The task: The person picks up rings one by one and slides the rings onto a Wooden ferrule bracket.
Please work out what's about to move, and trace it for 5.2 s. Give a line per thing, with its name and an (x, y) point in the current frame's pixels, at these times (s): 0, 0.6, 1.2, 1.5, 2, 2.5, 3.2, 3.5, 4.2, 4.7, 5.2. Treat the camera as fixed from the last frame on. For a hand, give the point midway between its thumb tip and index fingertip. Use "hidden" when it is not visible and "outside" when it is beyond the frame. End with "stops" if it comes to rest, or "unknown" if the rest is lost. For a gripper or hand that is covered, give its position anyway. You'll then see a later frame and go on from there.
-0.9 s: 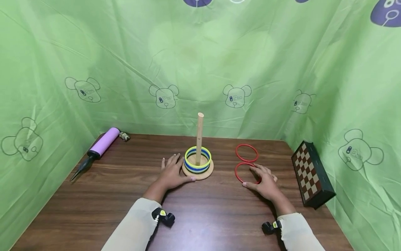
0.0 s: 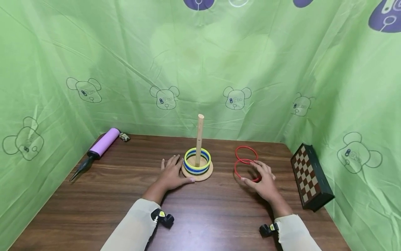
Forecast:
red plastic ring: (247, 170) (243, 158) (235, 148) (230, 140) (224, 129) (221, 119) (206, 122) (203, 126) (200, 137) (200, 143) (199, 148)
right hand: (247, 172) (241, 160) (232, 151) (227, 143) (222, 132) (218, 122) (203, 125) (201, 129) (199, 140) (198, 145) (197, 150)

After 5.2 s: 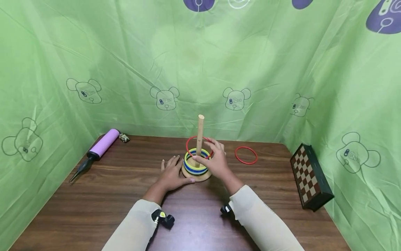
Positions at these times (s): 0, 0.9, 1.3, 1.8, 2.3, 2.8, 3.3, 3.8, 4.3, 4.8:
red plastic ring: (199, 148) (198, 155) stops
right hand: (197, 150) (196, 157) (195, 158) (196, 159) (196, 160) (196, 160) (202, 159) (218, 156) (234, 154) (242, 154)

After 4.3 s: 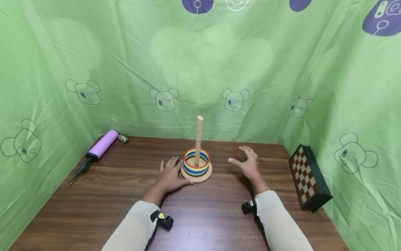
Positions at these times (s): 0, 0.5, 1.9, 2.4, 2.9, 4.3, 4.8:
red plastic ring: (245, 156) (245, 156) (245, 156) (244, 157) (240, 154) (228, 131) (224, 119)
right hand: (233, 154) (241, 155) (243, 158) (243, 158) (240, 155) (229, 137) (223, 127)

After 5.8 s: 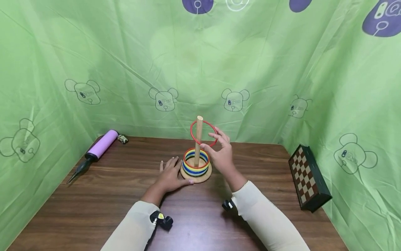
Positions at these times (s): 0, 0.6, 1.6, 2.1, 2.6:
red plastic ring: (204, 133) (199, 146) (198, 155) stops
right hand: (203, 140) (200, 150) (199, 157) stops

